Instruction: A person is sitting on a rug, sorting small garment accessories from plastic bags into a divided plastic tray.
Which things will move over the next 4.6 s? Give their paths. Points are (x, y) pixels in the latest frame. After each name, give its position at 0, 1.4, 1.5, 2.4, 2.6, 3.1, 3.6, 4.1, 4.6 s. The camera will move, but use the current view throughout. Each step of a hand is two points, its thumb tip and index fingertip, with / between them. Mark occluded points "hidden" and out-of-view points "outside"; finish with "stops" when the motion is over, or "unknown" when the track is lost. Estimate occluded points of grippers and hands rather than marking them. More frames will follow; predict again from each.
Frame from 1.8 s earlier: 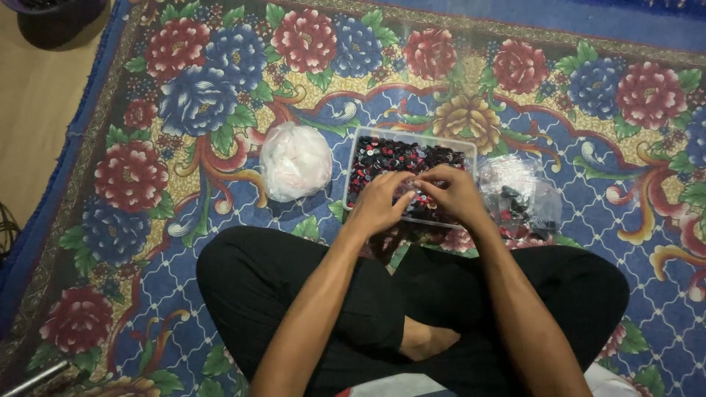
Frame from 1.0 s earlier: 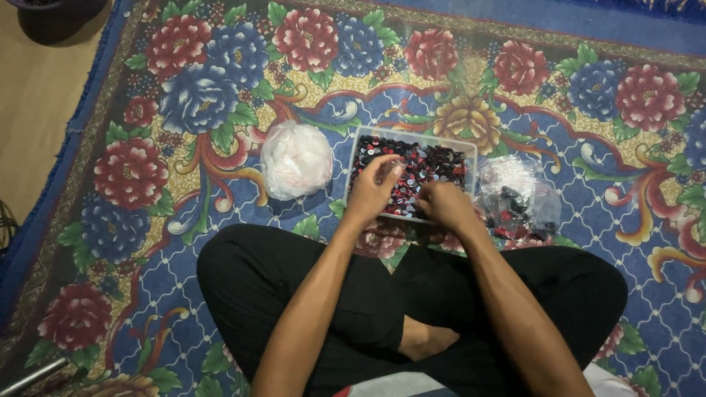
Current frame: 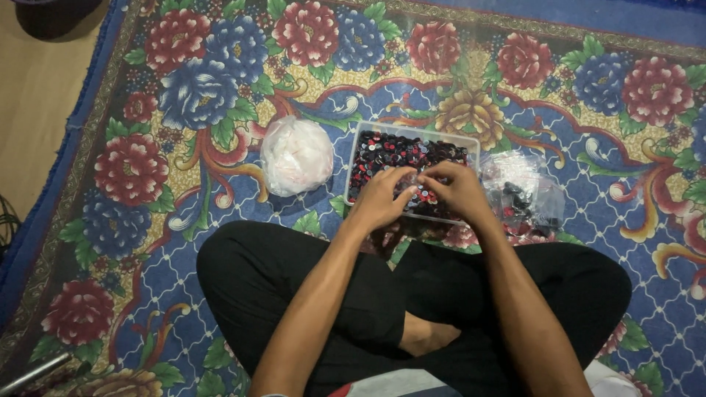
small clear zip bag: (408, 184) (401, 177) (404, 181) (400, 172) (390, 166) (390, 168) (402, 177) (408, 184) (390, 168)
left hand: (413, 192)/(415, 172) (408, 179)/(407, 165) (410, 187)/(410, 170) (408, 175)/(409, 159) (401, 164)/(401, 152) (402, 166)/(400, 154) (407, 178)/(407, 164) (410, 193)/(413, 174) (398, 167)/(398, 155)
right hand: (422, 184)/(420, 178) (444, 190)/(442, 189) (439, 188)/(436, 183) (428, 175)/(427, 172) (423, 189)/(421, 184) (409, 208)/(407, 202) (424, 177)/(425, 167) (416, 185)/(416, 177) (415, 184)/(412, 176)

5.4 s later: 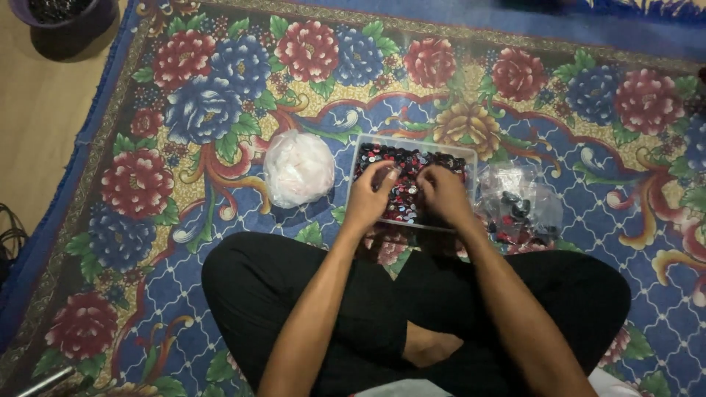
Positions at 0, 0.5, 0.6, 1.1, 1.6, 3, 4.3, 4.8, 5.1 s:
small clear zip bag: (386, 176) (409, 190) (409, 190) (385, 172) (374, 167) (406, 186) (410, 192) (406, 188) (404, 184)
left hand: (396, 175)/(395, 164) (412, 196)/(412, 179) (413, 197)/(413, 180) (395, 170)/(394, 159) (376, 161)/(374, 153) (409, 190)/(408, 172) (408, 184)/(409, 181) (401, 177)/(405, 178) (398, 172)/(402, 172)

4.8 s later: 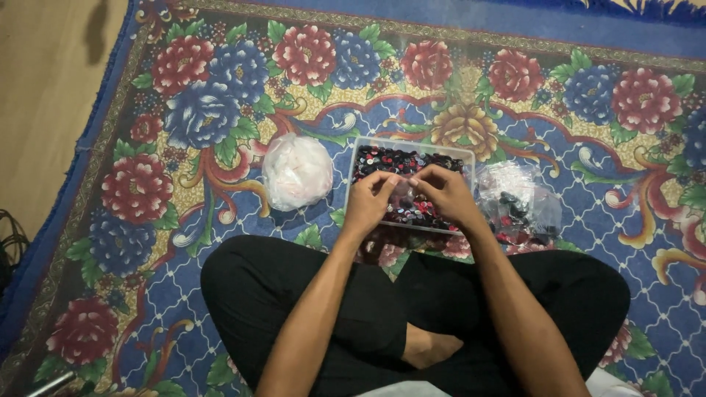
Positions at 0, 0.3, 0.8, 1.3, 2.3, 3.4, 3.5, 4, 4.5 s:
small clear zip bag: (403, 191) (401, 187) (450, 170) hidden hidden hidden hidden hidden hidden
small clear zip bag: hidden hidden hidden hidden (268, 157) (416, 197) (419, 196) (415, 201) (416, 194)
left hand: (397, 180)/(402, 181) (395, 175)/(398, 174) (383, 172)/(389, 168) (304, 158)/(308, 156) (277, 159)/(277, 157) (415, 202)/(409, 175) (411, 195)/(405, 173) (416, 198)/(416, 192) (408, 194)/(410, 193)
right hand: (411, 184)/(410, 182) (407, 187)/(407, 175) (453, 170)/(453, 160) (538, 202)/(536, 201) (546, 175)/(548, 160) (425, 194)/(425, 184) (428, 190)/(431, 177) (413, 206)/(415, 185) (421, 197)/(429, 191)

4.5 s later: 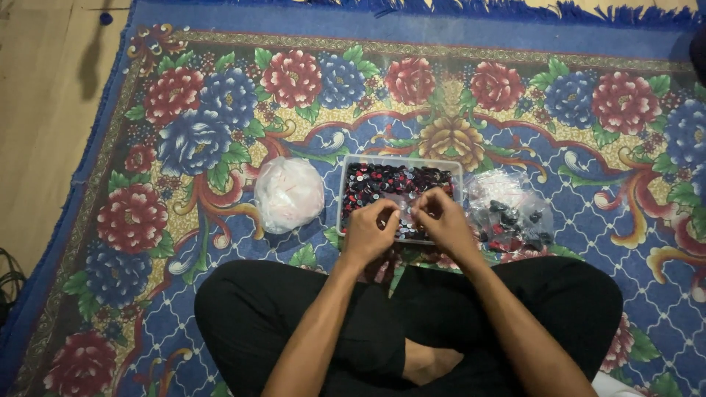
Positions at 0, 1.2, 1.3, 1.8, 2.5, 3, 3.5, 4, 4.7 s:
small clear zip bag: (406, 213) (401, 214) (399, 209) (248, 168) hidden hidden hidden hidden hidden
small clear zip bag: hidden hidden hidden hidden hidden hidden (286, 198) (362, 192) (402, 219)
left hand: (397, 214)/(399, 212) (392, 212)/(395, 207) (389, 207)/(389, 202) (254, 180)/(250, 182) (279, 186)/(280, 185) (301, 205)/(295, 192) (293, 197)/(288, 198) (362, 200)/(358, 196) (409, 221)/(400, 216)
right hand: (412, 214)/(419, 208) (409, 217)/(405, 206) (412, 212)/(408, 199) (414, 213)/(412, 196) (412, 220)/(408, 203) (407, 222)/(404, 204) (408, 223)/(403, 205) (404, 222)/(400, 206) (405, 220)/(402, 212)

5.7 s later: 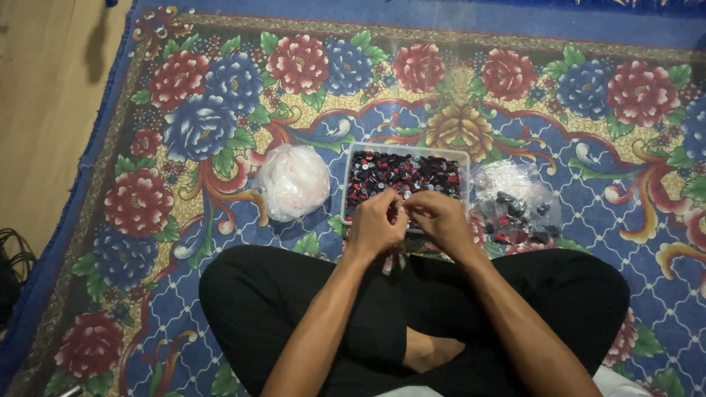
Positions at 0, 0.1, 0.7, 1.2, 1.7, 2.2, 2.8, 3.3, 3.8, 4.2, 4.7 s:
small clear zip bag: (400, 206) (401, 206) (401, 207) (403, 210) (389, 198) (376, 193) (379, 197) (397, 202) (399, 205) (399, 208) (386, 193)
left hand: (402, 211)/(398, 212) (401, 211)/(397, 212) (402, 219)/(408, 192) (404, 221)/(407, 197) (402, 207)/(398, 186) (396, 198)/(382, 177) (396, 200)/(383, 182) (399, 214)/(398, 190) (404, 220)/(404, 194) (407, 221)/(404, 197) (398, 200)/(391, 177)
right hand: (413, 216)/(402, 205) (417, 215)/(403, 208) (411, 213)/(407, 204) (412, 213)/(405, 205) (440, 186)/(430, 179) (424, 202)/(422, 196) (417, 215)/(418, 210) (412, 201)/(410, 194) (411, 205)/(407, 199) (411, 206)/(408, 201) (429, 200)/(426, 196)

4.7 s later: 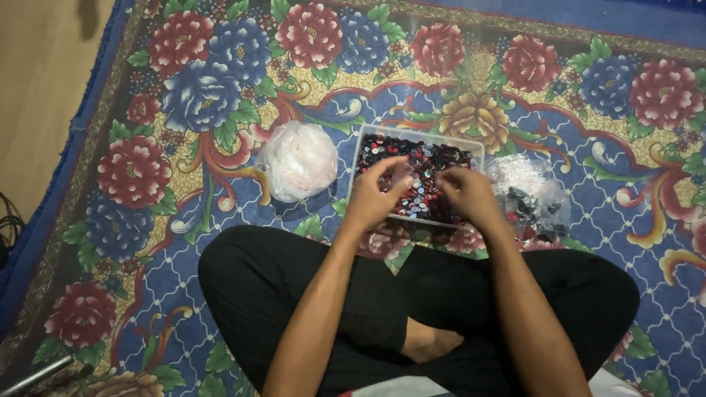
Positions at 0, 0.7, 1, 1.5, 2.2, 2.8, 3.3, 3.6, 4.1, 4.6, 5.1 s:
small clear zip bag: (399, 176) (396, 176) (396, 177) (409, 192) (401, 180) (401, 181) (410, 190) (412, 189) (397, 176) (401, 180) (412, 191)
left hand: (411, 184)/(406, 160) (411, 181)/(405, 162) (411, 183)/(404, 164) (415, 202)/(418, 176) (413, 185)/(408, 164) (414, 187)/(408, 165) (415, 203)/(417, 175) (416, 202)/(418, 176) (409, 181)/(402, 162) (413, 188)/(405, 167) (417, 203)/(419, 178)
right hand: (440, 186)/(438, 181) (429, 202)/(429, 195) (433, 199)/(437, 195) (428, 187)/(426, 179) (430, 200)/(435, 197) (432, 203)/(428, 199) (428, 187)/(431, 181) (425, 190)/(425, 183) (435, 201)/(440, 199) (439, 195)/(440, 191) (426, 193)/(425, 185)

